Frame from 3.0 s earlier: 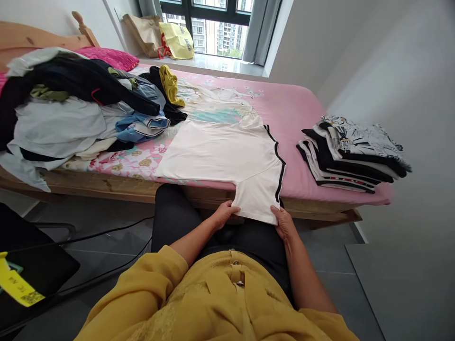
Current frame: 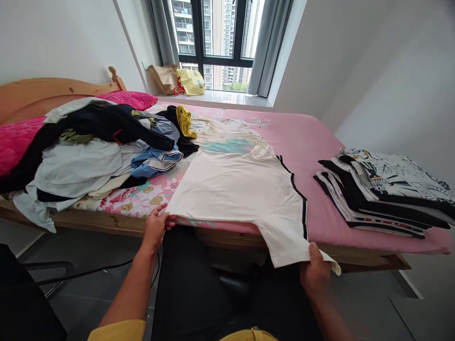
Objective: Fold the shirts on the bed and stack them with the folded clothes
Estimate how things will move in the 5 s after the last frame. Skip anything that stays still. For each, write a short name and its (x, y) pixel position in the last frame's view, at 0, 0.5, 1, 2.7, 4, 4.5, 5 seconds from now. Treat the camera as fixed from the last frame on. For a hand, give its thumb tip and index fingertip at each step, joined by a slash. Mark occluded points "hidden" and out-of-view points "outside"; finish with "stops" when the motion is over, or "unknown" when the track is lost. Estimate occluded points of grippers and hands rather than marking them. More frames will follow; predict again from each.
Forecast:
white T-shirt with black striped trim: (240, 194) (238, 168) (239, 174) (237, 170) (239, 176) stops
left hand: (171, 212)/(168, 205) (177, 175)/(177, 173) (183, 184)/(179, 185) (188, 174)/(183, 170) (184, 178)/(188, 172) (191, 175)/(183, 179) (186, 182)/(180, 186)

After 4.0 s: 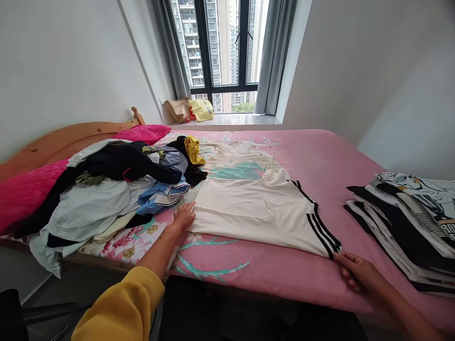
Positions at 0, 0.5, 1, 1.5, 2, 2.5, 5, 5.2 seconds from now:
white T-shirt with black striped trim: (252, 210) (252, 210) (253, 210) (254, 234) (250, 231) (248, 229) (250, 232) (256, 235)
left hand: (192, 214)/(196, 206) (199, 211)/(191, 215) (194, 220)/(187, 225) (177, 249)/(174, 248) (246, 262)/(250, 247) (274, 266)/(278, 246) (200, 192)/(203, 193) (194, 200)/(198, 200)
right hand: (332, 253)/(340, 262) (331, 252)/(340, 263) (334, 249)/(340, 260) (366, 284)/(369, 292) (292, 261)/(285, 249) (285, 248)/(282, 233) (286, 176)/(288, 175) (304, 191)/(307, 188)

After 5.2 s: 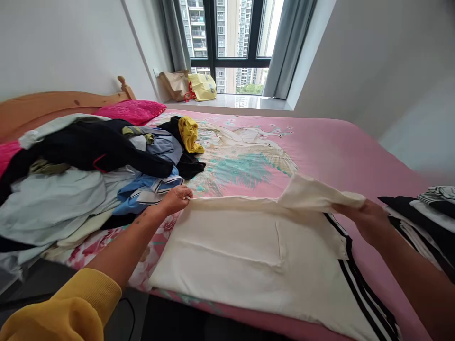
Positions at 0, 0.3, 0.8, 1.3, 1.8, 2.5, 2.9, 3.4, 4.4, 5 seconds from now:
white T-shirt with black striped trim: (263, 256) (262, 269) (266, 270) (265, 269) (259, 265) (267, 270) (255, 267) (261, 272) (254, 255) (255, 249)
left hand: (187, 200)/(192, 200) (178, 227)/(186, 228) (178, 234)/(184, 234) (177, 238)/(184, 236) (210, 260)/(212, 239) (306, 266)/(316, 262) (289, 288)/(291, 279) (359, 270)/(357, 259) (376, 316)/(364, 273) (308, 232)/(303, 216)
right hand: (334, 205)/(336, 199) (340, 275)/(335, 265) (348, 281)/(339, 268) (356, 286)/(345, 272) (356, 293)/(346, 271) (370, 274)/(366, 271) (377, 305)/(367, 296) (387, 292)/(378, 278) (351, 224)/(351, 215) (340, 214)/(330, 211)

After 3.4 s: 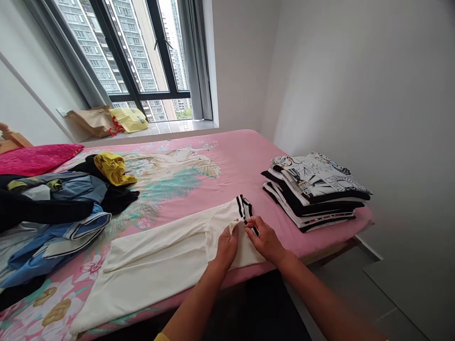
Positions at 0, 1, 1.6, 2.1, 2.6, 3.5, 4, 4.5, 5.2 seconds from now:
white T-shirt with black striped trim: (178, 258) (186, 253) (189, 249) (187, 248) (189, 243) (185, 256) (192, 257) (196, 258) (182, 258)
left hand: (237, 225)/(242, 219) (255, 247)/(249, 226) (223, 217)/(221, 207) (227, 218)/(222, 206) (228, 217)/(222, 206) (145, 262)/(142, 248) (99, 292)/(91, 297) (102, 273)/(99, 291) unknown
right hand: (249, 229)/(246, 224) (249, 200)/(250, 195) (244, 196)/(239, 197) (242, 196)/(239, 193) (246, 190)/(241, 189) (212, 228)/(217, 212) (210, 241)/(214, 224) (213, 235)/(216, 222) (251, 235)/(243, 229)

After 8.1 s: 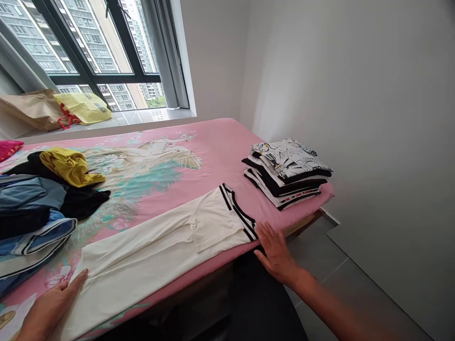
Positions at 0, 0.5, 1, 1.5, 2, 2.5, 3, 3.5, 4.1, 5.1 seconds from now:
white T-shirt with black striped trim: (167, 248) (177, 242) (191, 234) (209, 230) (210, 227) (212, 225) (212, 227) (210, 233) (212, 232) (213, 230)
right hand: (258, 249)/(255, 229) (261, 208)/(259, 202) (262, 210)/(261, 204) (263, 210)/(261, 204) stops

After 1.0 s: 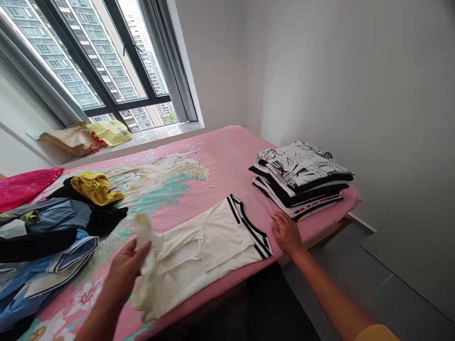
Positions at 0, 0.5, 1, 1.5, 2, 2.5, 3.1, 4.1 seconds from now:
white T-shirt with black striped trim: (199, 251) (218, 246) (219, 242) (220, 241) (221, 242) (220, 248) stops
left hand: (154, 243)/(153, 236) (236, 220)/(232, 213) (234, 238)/(230, 223) (245, 219)/(231, 203) (235, 217)/(226, 206) (216, 207)/(213, 210) (222, 196)/(221, 202) (269, 257)/(257, 230)

